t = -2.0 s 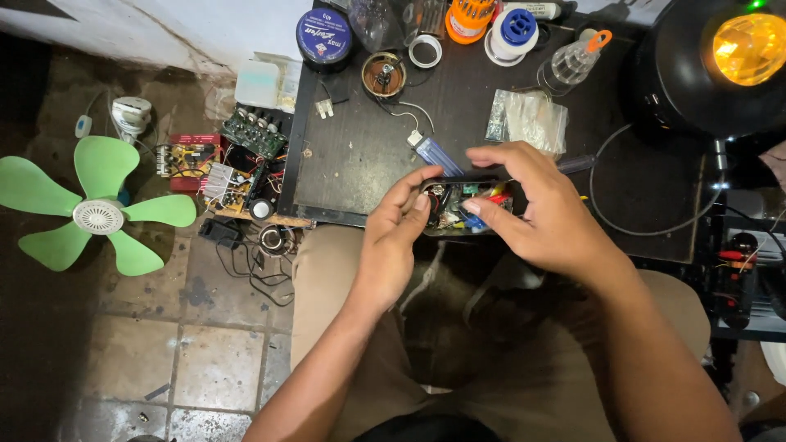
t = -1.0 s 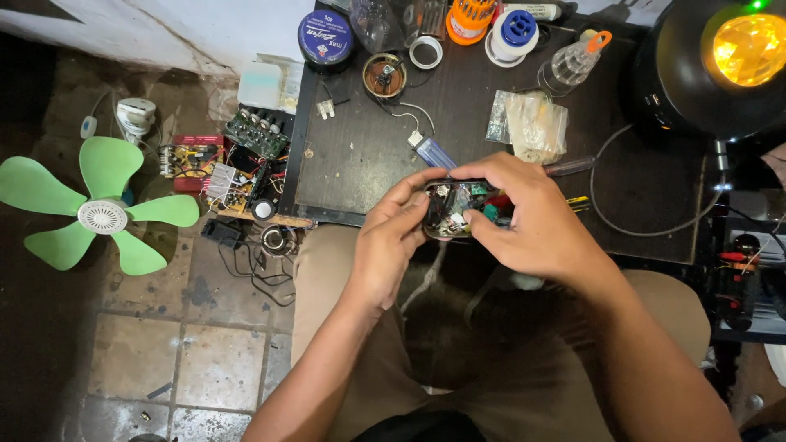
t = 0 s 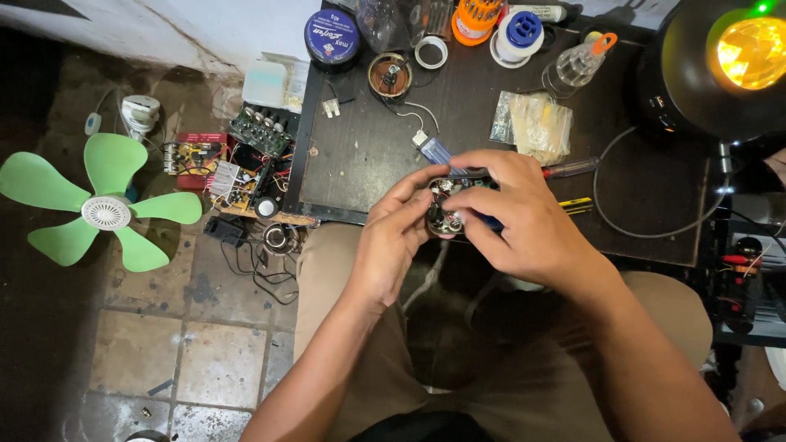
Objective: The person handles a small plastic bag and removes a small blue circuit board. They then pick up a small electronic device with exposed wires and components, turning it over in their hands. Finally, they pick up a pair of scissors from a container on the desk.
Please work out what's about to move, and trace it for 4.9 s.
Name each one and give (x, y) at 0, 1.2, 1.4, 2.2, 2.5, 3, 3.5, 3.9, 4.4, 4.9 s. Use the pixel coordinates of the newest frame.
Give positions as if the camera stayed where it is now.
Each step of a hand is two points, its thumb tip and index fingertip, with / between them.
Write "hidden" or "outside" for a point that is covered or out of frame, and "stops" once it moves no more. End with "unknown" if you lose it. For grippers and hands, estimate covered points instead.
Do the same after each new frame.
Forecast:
right hand: (463, 213)/(448, 210) (453, 212)/(459, 211) (451, 214)/(466, 219) (462, 202)/(462, 196) (468, 201)/(446, 195) (481, 205)/(464, 215) (504, 188)/(493, 160) (500, 232)/(494, 157) (499, 204)/(496, 165) (488, 197)/(480, 192)

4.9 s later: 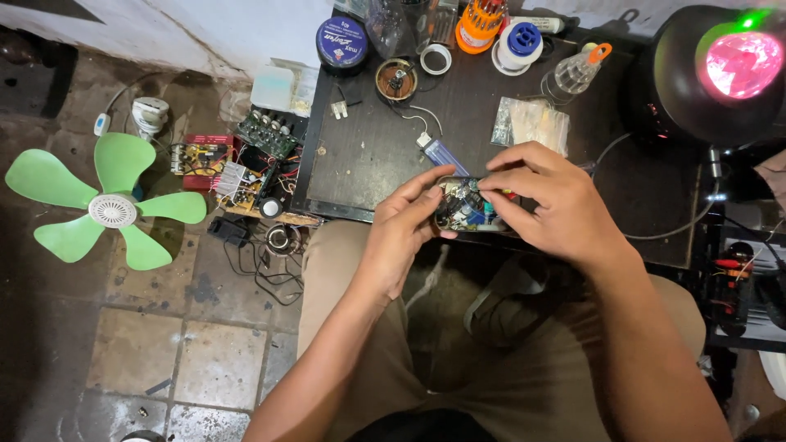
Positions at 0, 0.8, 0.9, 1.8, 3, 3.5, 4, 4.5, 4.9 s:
small metal tin of electronic parts: (472, 205) (373, 151) (366, 154) (385, 173) (362, 150) (388, 164) (385, 170) stops
tin lid with peace sign: (539, 126) (539, 126) (539, 126) (545, 139) (547, 144) (543, 135) (561, 112) (638, 75) (649, 87)
left hand: (441, 190)/(456, 169) (323, 169)/(331, 138) (317, 173)/(325, 142) (380, 165)/(348, 145) (394, 188)/(332, 135) (398, 205)/(375, 141) (335, 139)/(327, 122) (346, 115)/(327, 105) (322, 116)/(316, 97)
right hand: (489, 193)/(481, 188) (508, 164)/(503, 151) (483, 176)/(475, 167) (558, 137)/(569, 115) (564, 131)/(557, 117) (571, 149)/(580, 137) (598, 118)/(607, 120) (620, 133)/(621, 103) (678, 126)/(628, 48)

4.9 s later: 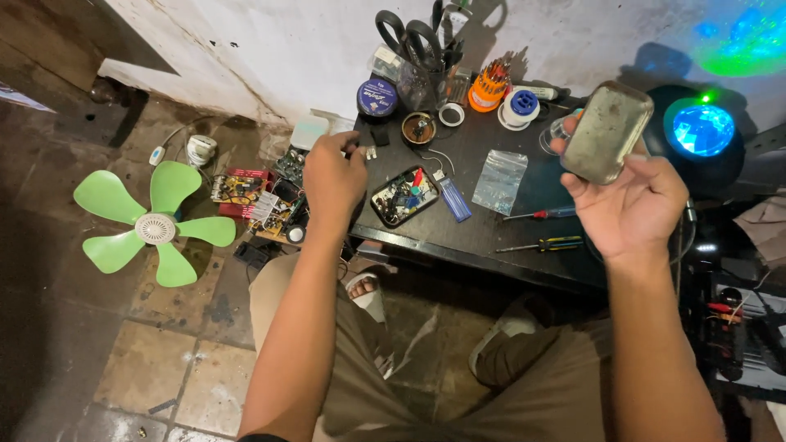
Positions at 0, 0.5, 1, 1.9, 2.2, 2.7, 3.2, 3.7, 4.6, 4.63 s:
small metal tin of electronic parts: (404, 196) (405, 199) (417, 205) (426, 207) (424, 206) (436, 209) (473, 194) (488, 181) (494, 185) (494, 184)
tin lid with peace sign: (605, 133) (560, 142) (446, 202) (430, 195) (430, 196) (442, 202) (476, 188) (502, 179) (522, 179) (522, 179)
left hand: (359, 150)/(355, 136) (404, 225)/(392, 178) (405, 192)/(408, 171) (422, 194)/(410, 188) (416, 196)/(408, 190) (422, 226)/(420, 169) (464, 200)/(459, 154) (485, 191)/(480, 139) (474, 171)/(494, 148) (475, 171)/(493, 149)
right hand: (629, 161)/(593, 107) (582, 152)/(556, 123) (442, 232)/(448, 174) (422, 221)/(435, 173) (421, 220)/(433, 173) (433, 227)/(440, 172) (472, 209)/(471, 157) (486, 202)/(493, 145) (499, 211)/(515, 140) (498, 212)/(514, 141)

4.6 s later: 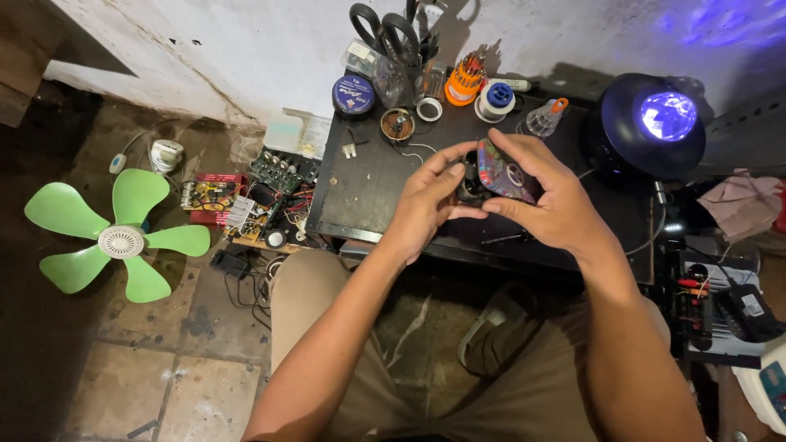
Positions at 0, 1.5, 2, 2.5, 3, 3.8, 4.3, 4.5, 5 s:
small metal tin of electronic parts: (476, 179) (471, 187) (475, 182) (481, 187) (488, 184) (313, 141) (319, 135) (319, 133) (332, 118)
tin lid with peace sign: (507, 173) (472, 179) (476, 175) (481, 179) (488, 177) (311, 137) (319, 132) (320, 130) (334, 114)
left hand: (458, 167)/(474, 143) (450, 161)/(458, 140) (449, 169)/(448, 137) (459, 152)/(457, 180) (442, 149)/(423, 204) (294, 139)/(299, 157) (313, 143)/(305, 151) (307, 145)/(298, 146) (335, 139)/(322, 118)
right hand: (483, 207)/(495, 135) (464, 204)/(463, 151) (494, 161)/(491, 156) (503, 163)/(492, 156) (527, 145)/(509, 143) (486, 165)/(474, 164) (522, 158)/(517, 151) (523, 163)/(526, 152) (513, 161)/(517, 155)

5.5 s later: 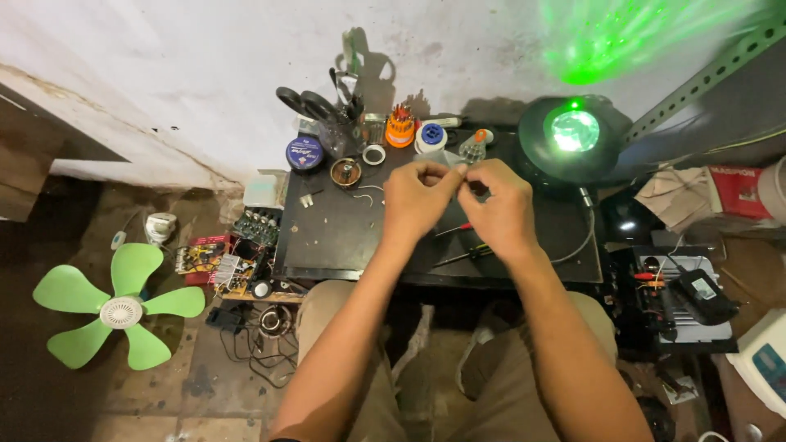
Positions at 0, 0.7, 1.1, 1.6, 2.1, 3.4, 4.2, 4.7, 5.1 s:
small clear plastic bag: (442, 165) (450, 181) (449, 179) (459, 157) (455, 153) (457, 160) (453, 166) (442, 173) (428, 161)
small blue circuit board: hidden hidden hidden (436, 170) (430, 154) (445, 166) hidden hidden (452, 171)
left hand: (458, 174)/(451, 175) (443, 183)/(447, 186) (441, 187)/(444, 195) (414, 158)/(428, 152) (423, 161)/(427, 150) (436, 167)/(439, 155) (440, 170)/(443, 161) (435, 167)/(434, 168) (411, 156)/(415, 162)
right hand: (463, 175)/(464, 184) (469, 174)/(468, 173) (459, 192)/(449, 192) (474, 167)/(469, 152) (465, 169)/(459, 164) (455, 170)/(454, 164) (445, 175)/(452, 172) (440, 182)/(443, 179) (452, 170)/(455, 171)

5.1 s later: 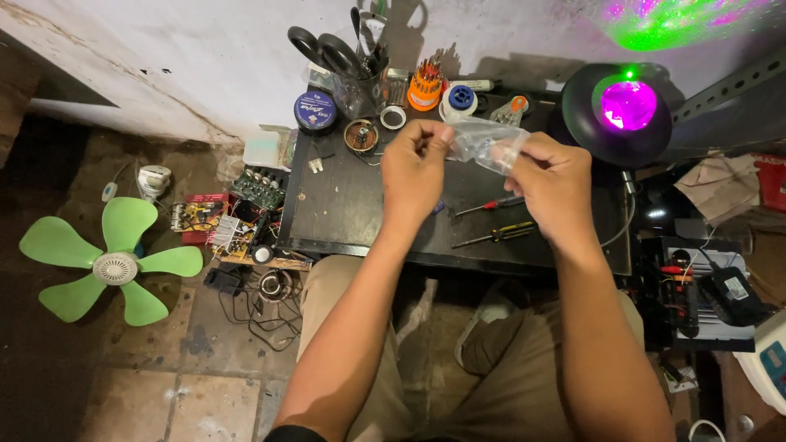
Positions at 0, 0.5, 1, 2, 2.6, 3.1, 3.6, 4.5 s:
small clear plastic bag: (481, 142) (436, 124) (411, 140) stops
small blue circuit board: (494, 151) (515, 133) (501, 139) (495, 141) (496, 146) (515, 166) (525, 170) (523, 170)
left hand: (447, 129)/(451, 136) (411, 129)/(406, 126) (499, 159)/(493, 128) (485, 150)/(476, 126) (484, 169)/(489, 149) (520, 179)/(510, 153) stops
right hand: (495, 150)/(498, 151) (522, 136)/(523, 133) (509, 142)/(510, 142) (517, 141)/(509, 145) (514, 153)/(508, 144) (527, 170)/(517, 149) (539, 175)/(526, 153) (535, 183)/(527, 150)

